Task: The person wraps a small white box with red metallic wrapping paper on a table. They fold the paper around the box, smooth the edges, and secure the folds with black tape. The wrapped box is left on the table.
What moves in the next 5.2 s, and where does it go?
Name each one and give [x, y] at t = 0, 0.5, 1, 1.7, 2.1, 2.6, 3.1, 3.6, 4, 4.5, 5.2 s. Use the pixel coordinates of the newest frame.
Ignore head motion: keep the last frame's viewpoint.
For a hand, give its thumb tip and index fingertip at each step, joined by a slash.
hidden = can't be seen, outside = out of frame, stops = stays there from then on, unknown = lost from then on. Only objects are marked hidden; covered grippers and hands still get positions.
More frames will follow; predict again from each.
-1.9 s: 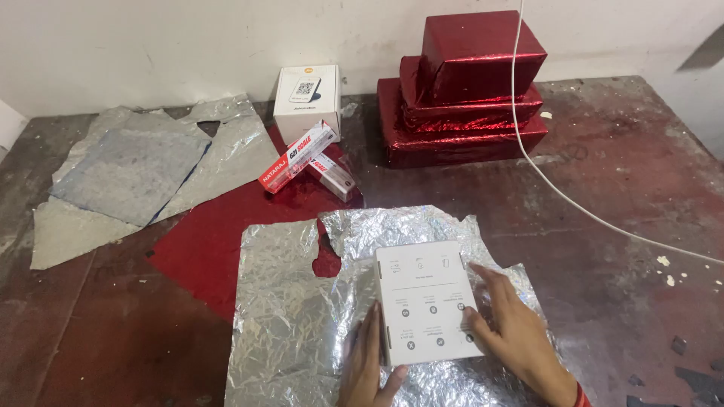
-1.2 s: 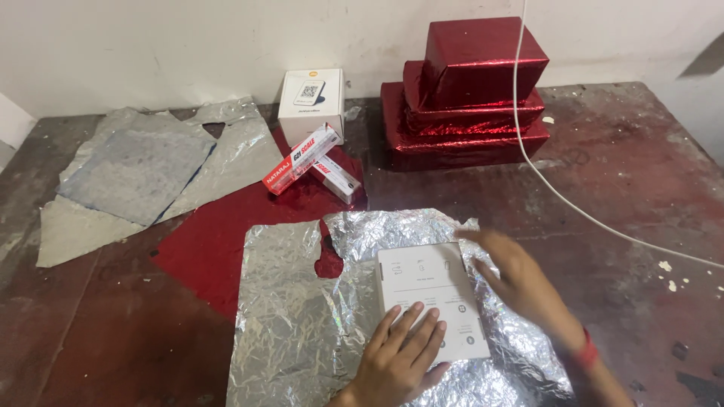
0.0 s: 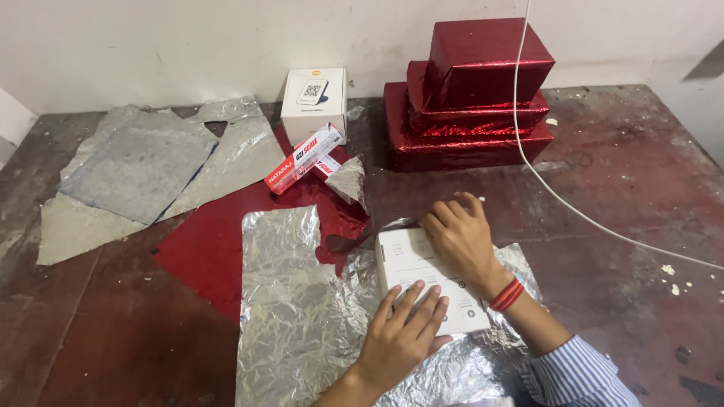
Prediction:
piece of black tape: hidden hidden hidden hidden hidden hidden hidden hidden [653, 340] [436, 237] [430, 234]
left hand: [452, 340]/[443, 301] [455, 342]/[441, 298] [441, 343]/[415, 246] [440, 341]/[414, 247] [435, 343]/[414, 246] [428, 341]/[416, 246] stops
right hand: [425, 222]/[429, 221] [437, 246]/[427, 232] [462, 256]/[445, 237] [504, 230]/[503, 218] [464, 248]/[453, 237] [513, 356]/[506, 348] [573, 386]/[575, 368] [674, 350]/[683, 344] [649, 333]/[656, 324] [441, 235]/[433, 229] [432, 234]/[441, 210]

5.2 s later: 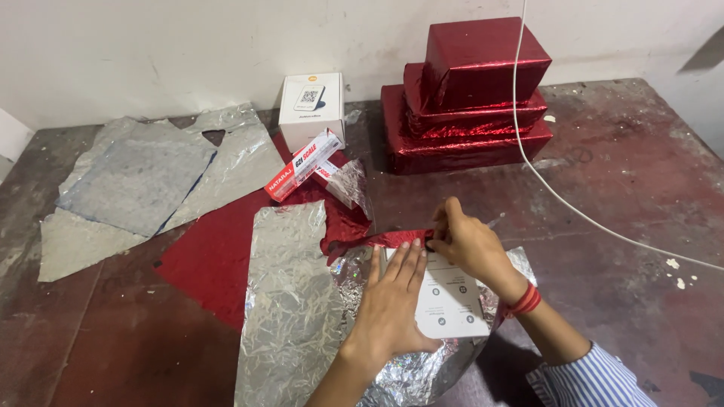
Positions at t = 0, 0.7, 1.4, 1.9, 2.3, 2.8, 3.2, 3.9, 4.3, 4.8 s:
left hand: [437, 346]/[417, 252] [439, 349]/[417, 253] [385, 286]/[378, 255] [418, 285]/[417, 250] [418, 286]/[418, 255] [427, 344]/[432, 315] [417, 330]/[435, 305] [426, 282]/[419, 238] [425, 265]/[407, 225] [424, 264]/[406, 225]
right hand: [432, 240]/[441, 216] [446, 275]/[433, 245] [450, 293]/[439, 266] [475, 406]/[461, 383] [475, 355]/[469, 339] [469, 339]/[467, 324] [471, 343]/[469, 336] [462, 293]/[468, 275] [437, 240]/[440, 232] [434, 248]/[433, 229]

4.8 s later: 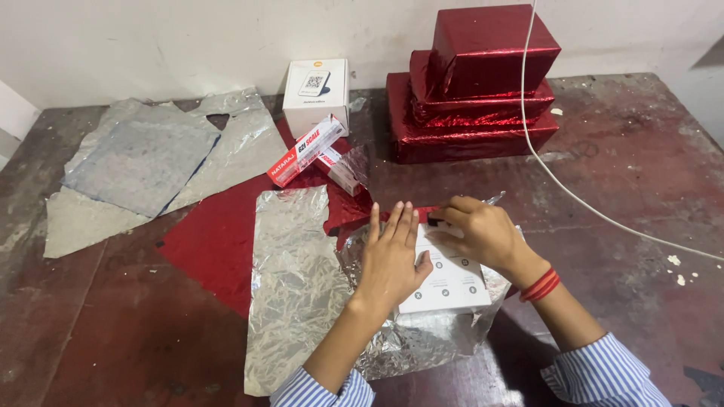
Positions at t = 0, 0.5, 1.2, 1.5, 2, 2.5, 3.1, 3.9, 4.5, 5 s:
small white box with printed icons: [439, 268] [439, 266] [434, 243] [433, 242] [447, 305] [451, 310] [460, 310] stops
red and silver wrapping paper sheet: [369, 292] [368, 291] [370, 279] [369, 280] [373, 309] [372, 314] [383, 319] stops
piece of black tape: [433, 219] [458, 211] [420, 269] [431, 327] hidden hidden hidden [468, 251] [463, 250] [458, 250]
left hand: [426, 250]/[410, 211] [426, 249]/[411, 210] [419, 213]/[410, 187] [420, 216]/[410, 190] [437, 375]/[424, 259] [428, 380]/[441, 268] [442, 380]/[455, 269] [442, 380]/[448, 272] [437, 376]/[444, 275] [438, 377]/[437, 281]
right hand: [437, 234]/[438, 216] [460, 215]/[465, 207] [436, 274]/[439, 268] [453, 345]/[446, 327] [452, 381]/[450, 367] [503, 384]/[505, 374] [551, 380]/[554, 376] [467, 258]/[469, 246] [466, 265]/[466, 249] [460, 267]/[462, 248]

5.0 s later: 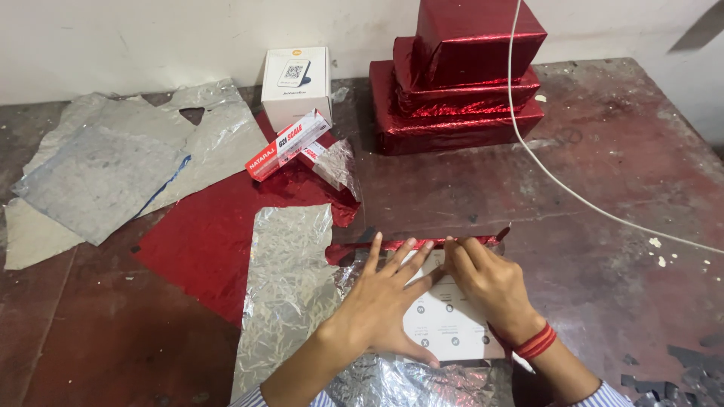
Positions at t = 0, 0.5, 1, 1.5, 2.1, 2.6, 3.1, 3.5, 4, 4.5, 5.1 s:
red and silver wrapping paper sheet: [370, 317] [370, 318] [370, 320] [373, 321] [386, 325] [383, 326] [386, 324] [378, 326] [378, 325] [375, 326] [380, 300]
left hand: [431, 370]/[427, 274] [431, 370]/[431, 273] [430, 374]/[439, 268] [432, 372]/[424, 265] [433, 377]/[441, 262] [435, 375]/[437, 257] [436, 378]/[440, 258] [436, 377]/[439, 258] [437, 379]/[442, 260] [389, 406]/[388, 394] [366, 336]/[366, 329]
right hand: [450, 260]/[452, 240] [449, 266]/[447, 251] [461, 277]/[443, 249] [489, 348]/[470, 315] outside/[502, 395] [498, 394]/[499, 380] outside/[500, 367] [492, 399]/[485, 386] [479, 369]/[482, 353] [474, 366]/[476, 355] [471, 364]/[472, 352]

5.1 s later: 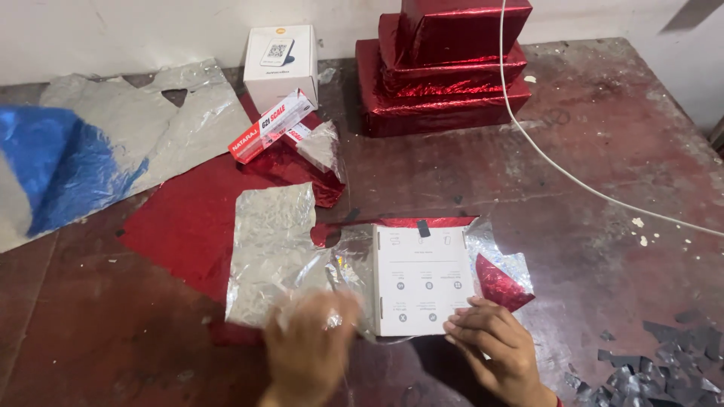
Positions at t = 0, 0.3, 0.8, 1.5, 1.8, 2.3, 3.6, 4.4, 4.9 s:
small white box with printed icons: [425, 282] [423, 272] [420, 226] stops
red and silver wrapping paper sheet: [360, 277] [355, 270] [352, 239] stops
piece of black tape: hidden hidden hidden hidden hidden [606, 334] [444, 258] [427, 253] [425, 256]
left hand: [345, 312]/[345, 305] [426, 340]/[416, 309] [413, 275]/[409, 266] stops
right hand: [449, 337]/[450, 325] [447, 328]/[447, 315] [445, 278]/[442, 264] [606, 368]/[608, 350] [623, 370]/[618, 357] [625, 347]/[638, 345] [443, 274]/[445, 253] [435, 269]/[430, 249] [435, 268]/[437, 249]

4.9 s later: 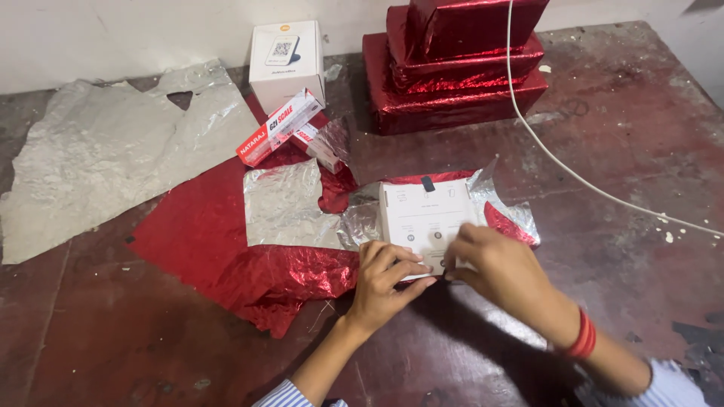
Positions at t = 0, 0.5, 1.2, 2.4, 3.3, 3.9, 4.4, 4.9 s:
small white box with printed icons: [431, 228] [433, 229] [431, 227] [439, 215] [422, 197] [422, 200] stops
red and silver wrapping paper sheet: [360, 242] [361, 241] [359, 242] [451, 299] [441, 298] [435, 296] [431, 297] [428, 301]
piece of black tape: [446, 272] [445, 279] [438, 284] [475, 195] stops
left hand: [431, 280]/[424, 271] [431, 281]/[426, 271] [431, 280]/[423, 271] [359, 253]/[381, 261] [378, 230]/[360, 220] [389, 255]/[372, 234] [375, 266]/[379, 255] [378, 267]/[374, 258]
right hand: [451, 275]/[453, 255] [459, 291]/[447, 270] [449, 289]/[446, 269] [513, 212]/[482, 200] [478, 216]/[476, 185] [470, 239]/[483, 211] [474, 246]/[495, 214] [471, 254]/[469, 241]

